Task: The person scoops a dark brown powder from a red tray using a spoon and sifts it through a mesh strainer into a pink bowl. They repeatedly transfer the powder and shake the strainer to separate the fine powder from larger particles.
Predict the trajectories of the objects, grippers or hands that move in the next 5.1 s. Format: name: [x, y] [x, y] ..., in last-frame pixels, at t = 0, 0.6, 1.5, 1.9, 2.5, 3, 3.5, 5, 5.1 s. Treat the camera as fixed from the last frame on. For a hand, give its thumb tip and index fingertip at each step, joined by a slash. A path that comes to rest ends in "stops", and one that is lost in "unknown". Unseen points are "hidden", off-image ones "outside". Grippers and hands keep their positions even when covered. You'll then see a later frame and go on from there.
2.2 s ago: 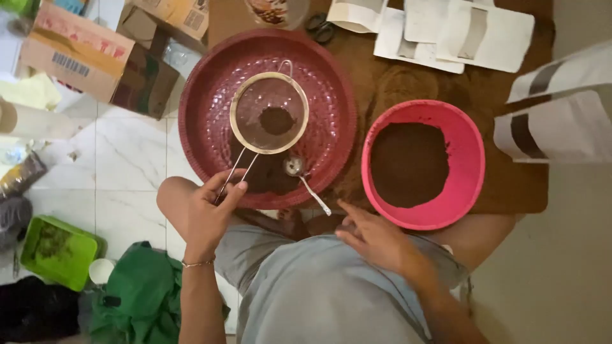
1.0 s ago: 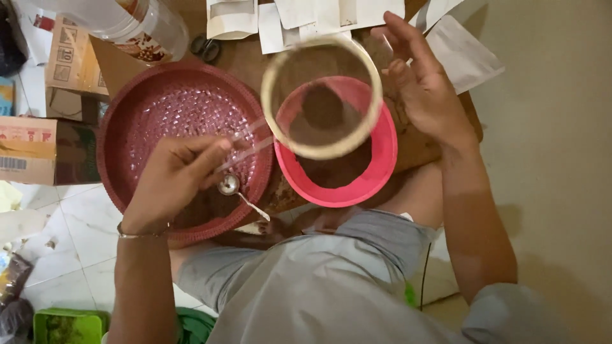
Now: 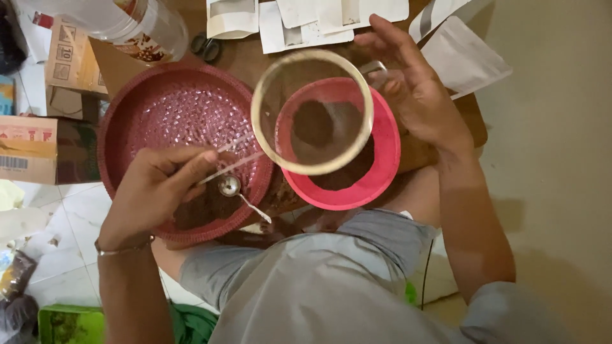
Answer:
metal mesh strainer: [312, 113] [304, 124] [298, 118] [300, 122] [300, 122] [308, 128] [312, 120] [323, 127] [329, 135]
left hand: [209, 159]/[225, 161] [201, 170]/[216, 177] [201, 165]/[217, 163] [203, 168]/[219, 164] [202, 166]/[219, 167] [203, 167]/[213, 182] [211, 161]/[221, 174] [230, 160]/[240, 171] [234, 161]/[237, 181]
right hand: [385, 84]/[374, 24] [365, 101]/[355, 34] [362, 98]/[352, 38] [358, 101]/[351, 42] [361, 105]/[353, 43] [368, 110]/[362, 45] [384, 114]/[376, 51] [386, 121]/[385, 57] [390, 119]/[383, 59]

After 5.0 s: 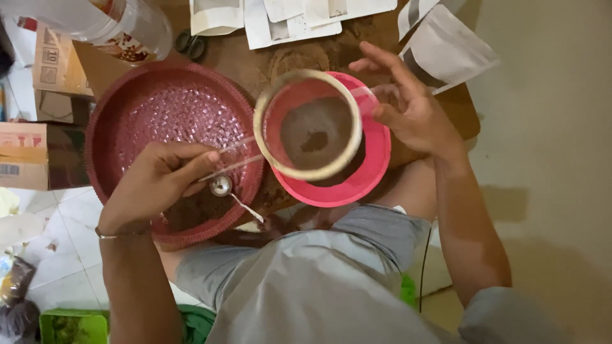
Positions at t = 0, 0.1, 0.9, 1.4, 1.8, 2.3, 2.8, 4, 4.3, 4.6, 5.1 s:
metal mesh strainer: [307, 124] [313, 132] [313, 132] [305, 114] [308, 124] [237, 125] [132, 156] [146, 185] [163, 176] [162, 178] [146, 176]
metal spoon: [235, 199] [235, 199] [235, 199] [235, 199] [235, 199] [235, 199] [228, 211] [204, 193] [133, 187] [149, 163] [227, 200]
left hand: [213, 163]/[224, 173] [216, 164]/[221, 184] [218, 165]/[228, 177] [219, 154]/[232, 163] [216, 165]/[234, 170] [186, 194]/[206, 185] [159, 239]/[151, 222] [167, 251]/[167, 236] [179, 247]/[177, 230] [178, 246]/[176, 229] [164, 244]/[166, 229]
right hand: [368, 116]/[365, 49] [372, 114]/[363, 51] [371, 109]/[368, 54] [377, 109]/[366, 59] [376, 120]/[360, 69] [318, 229]/[309, 220] [255, 232]/[265, 236] [253, 202]/[246, 205] [201, 202]/[176, 180] [215, 189]/[195, 164] [265, 215]/[260, 203]

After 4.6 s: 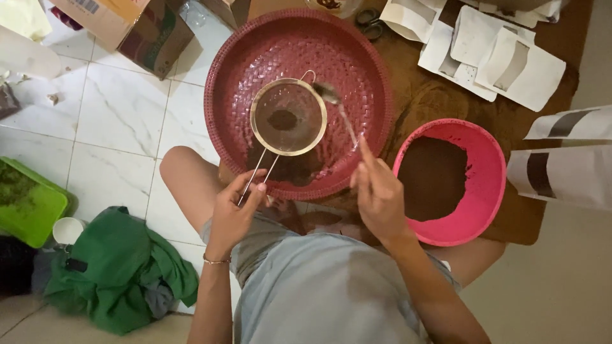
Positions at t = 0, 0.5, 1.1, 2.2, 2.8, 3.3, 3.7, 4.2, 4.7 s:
metal mesh strainer: [288, 118] [274, 107] [287, 114] [278, 113] [285, 118] [209, 107] [228, 114] [255, 108] [272, 121]
metal spoon: [341, 111] [326, 174] [334, 131] [336, 174] [346, 131] [315, 107] [327, 155] [340, 163] [360, 138]
left hand: [263, 187]/[267, 170] [250, 177]/[257, 164] [260, 184]/[265, 167] [253, 181]/[259, 168] [258, 188]/[264, 171] [199, 188]/[206, 173] [214, 188]/[219, 171] [233, 181]/[240, 166] [243, 190]/[251, 176]
right hand: [362, 167]/[360, 135] [341, 204]/[335, 190] [353, 183]/[351, 149] [361, 198]/[344, 187] [364, 190]/[362, 158] [330, 132]/[320, 111] [344, 186]/[336, 168] [366, 192]/[350, 176] [367, 193]/[367, 163]

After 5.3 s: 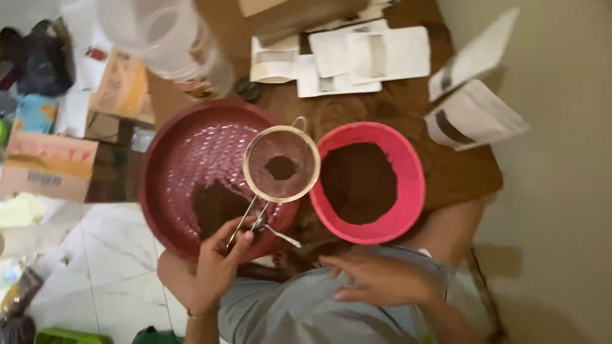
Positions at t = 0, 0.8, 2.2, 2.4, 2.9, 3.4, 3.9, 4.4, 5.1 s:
metal mesh strainer: [281, 164] [352, 137] [371, 137] [374, 135] [392, 152] [389, 140] [394, 148] [361, 131] [377, 145]
left hand: [249, 237]/[254, 219] [278, 183]/[292, 182] [287, 169]/[301, 167] [289, 166]/[302, 164] [302, 177]/[317, 178] [303, 172]/[319, 171] [310, 174]/[318, 187] [297, 200]/[319, 198] [298, 202]/[324, 203]
right hand: [342, 297]/[324, 259] [437, 130]/[417, 92] [460, 124]/[432, 84] [470, 125]/[439, 85] [471, 129]/[447, 84] [476, 131]/[447, 91] [472, 134]/[444, 95] [341, 215]/[319, 210] [309, 228]/[302, 230]

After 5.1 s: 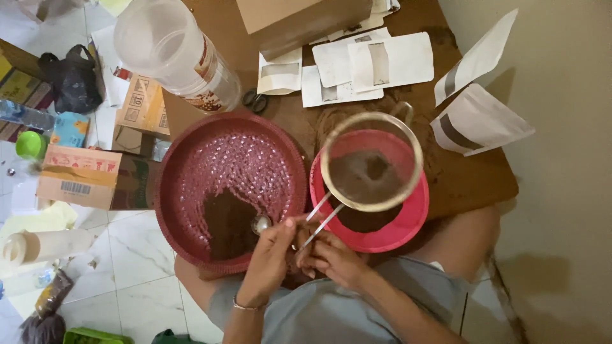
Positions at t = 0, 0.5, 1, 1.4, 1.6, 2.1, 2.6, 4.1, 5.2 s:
metal mesh strainer: [371, 162] [377, 181] [377, 187] [371, 187] [367, 186] [363, 182] [361, 198] [170, 218] [220, 219]
metal spoon: [265, 227] [265, 227] [265, 227] [265, 227] [265, 227] [265, 227] [265, 227] [274, 244] [217, 221]
left hand: [291, 220]/[319, 220] [290, 222]/[316, 222] [299, 229]/[313, 226] [294, 229]/[306, 225] [289, 226]/[300, 222] [279, 224]/[292, 225] [276, 233]/[289, 225] [173, 292]/[181, 274] [209, 285]/[217, 269]
right hand: [309, 244]/[302, 246] [352, 270]/[347, 267] [429, 174]/[422, 157] [432, 171]/[419, 150] [441, 173]/[422, 150] [437, 176]/[425, 146] [425, 181]/[407, 149] [304, 264]/[319, 266] [265, 233]/[251, 222]

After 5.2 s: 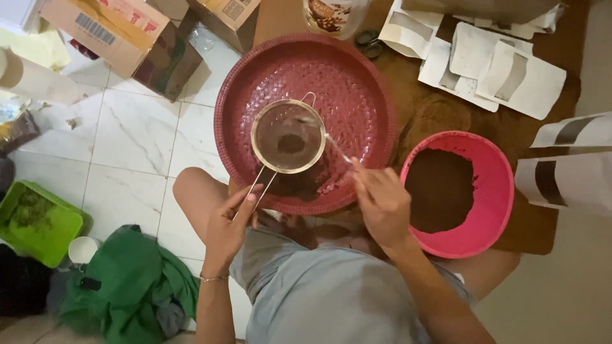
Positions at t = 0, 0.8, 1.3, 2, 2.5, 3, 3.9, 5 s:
metal mesh strainer: [288, 137] [268, 131] [293, 138] [287, 126] [409, 141] [505, 169] [483, 165] [473, 170]
metal spoon: [329, 140] [344, 184] [334, 142] [317, 195] stops
left hand: [253, 198]/[263, 186] [238, 194]/[248, 180] [255, 198]/[265, 185] [253, 189]/[261, 178] [332, 178]/[343, 171] [421, 165]/[434, 162] [399, 177]/[413, 177] [373, 174]/[384, 171]
right hand: [356, 173]/[350, 156] [370, 206]/[359, 197] [356, 184]/[353, 164] [342, 254]/[346, 219] [515, 203]/[519, 167] [608, 173]/outside [589, 174]/[557, 111] [545, 183]/[559, 125]

